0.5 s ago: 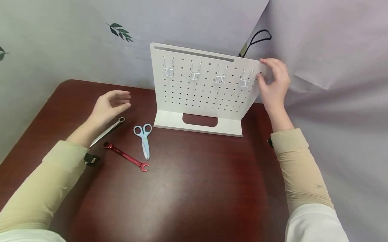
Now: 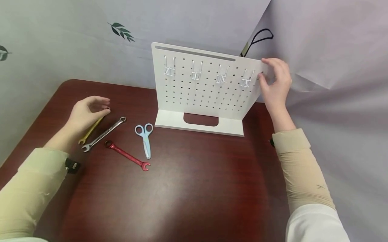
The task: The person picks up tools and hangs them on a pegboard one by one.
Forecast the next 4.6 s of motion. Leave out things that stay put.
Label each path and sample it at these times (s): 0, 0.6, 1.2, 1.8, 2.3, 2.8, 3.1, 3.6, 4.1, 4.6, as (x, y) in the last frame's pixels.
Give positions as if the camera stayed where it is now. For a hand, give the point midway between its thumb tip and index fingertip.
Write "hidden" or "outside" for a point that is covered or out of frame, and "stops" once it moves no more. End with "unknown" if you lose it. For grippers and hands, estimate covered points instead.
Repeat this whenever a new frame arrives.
gold wrench: (94, 126) (94, 126) (96, 124) (93, 124) (94, 124) (101, 116) (116, 110) (142, 104) (156, 97) (159, 94)
left hand: (103, 105) (95, 115) (94, 118) (95, 118) (95, 119) (103, 109) (118, 103) (145, 97) (156, 87) (158, 83)

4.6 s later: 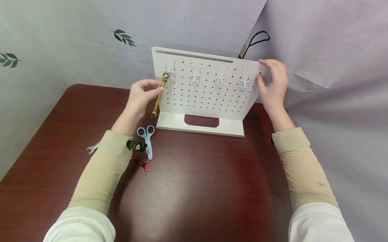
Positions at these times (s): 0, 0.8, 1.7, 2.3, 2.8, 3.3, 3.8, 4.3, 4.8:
gold wrench: (159, 96) (170, 91) (169, 88) stops
silver wrench: (96, 147) (96, 147) (96, 147) (96, 147) (96, 147) (96, 147) (112, 136) stops
left hand: (159, 85) (165, 82) (155, 92) (129, 111) (111, 125) (105, 132) stops

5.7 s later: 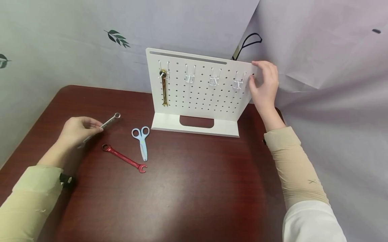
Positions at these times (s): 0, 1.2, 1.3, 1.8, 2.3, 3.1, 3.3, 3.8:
silver wrench: (99, 130) (145, 107) (152, 107) (172, 105) (179, 105) (184, 99) (186, 98) hidden
left hand: (96, 128) (141, 105) (147, 105) (167, 102) (175, 102) (181, 96) (183, 95) unknown

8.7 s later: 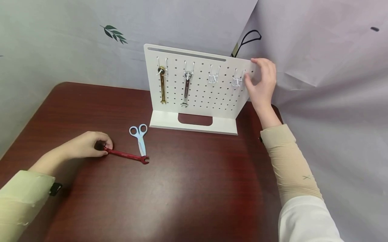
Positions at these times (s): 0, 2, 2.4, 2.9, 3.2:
red wrench: (122, 154) (145, 131) (168, 130) (188, 118) (199, 113)
light blue scissors: (140, 138) (137, 141) (138, 142) (130, 144) (124, 145)
left hand: (103, 153) (136, 123) (163, 122) (185, 109) (198, 101)

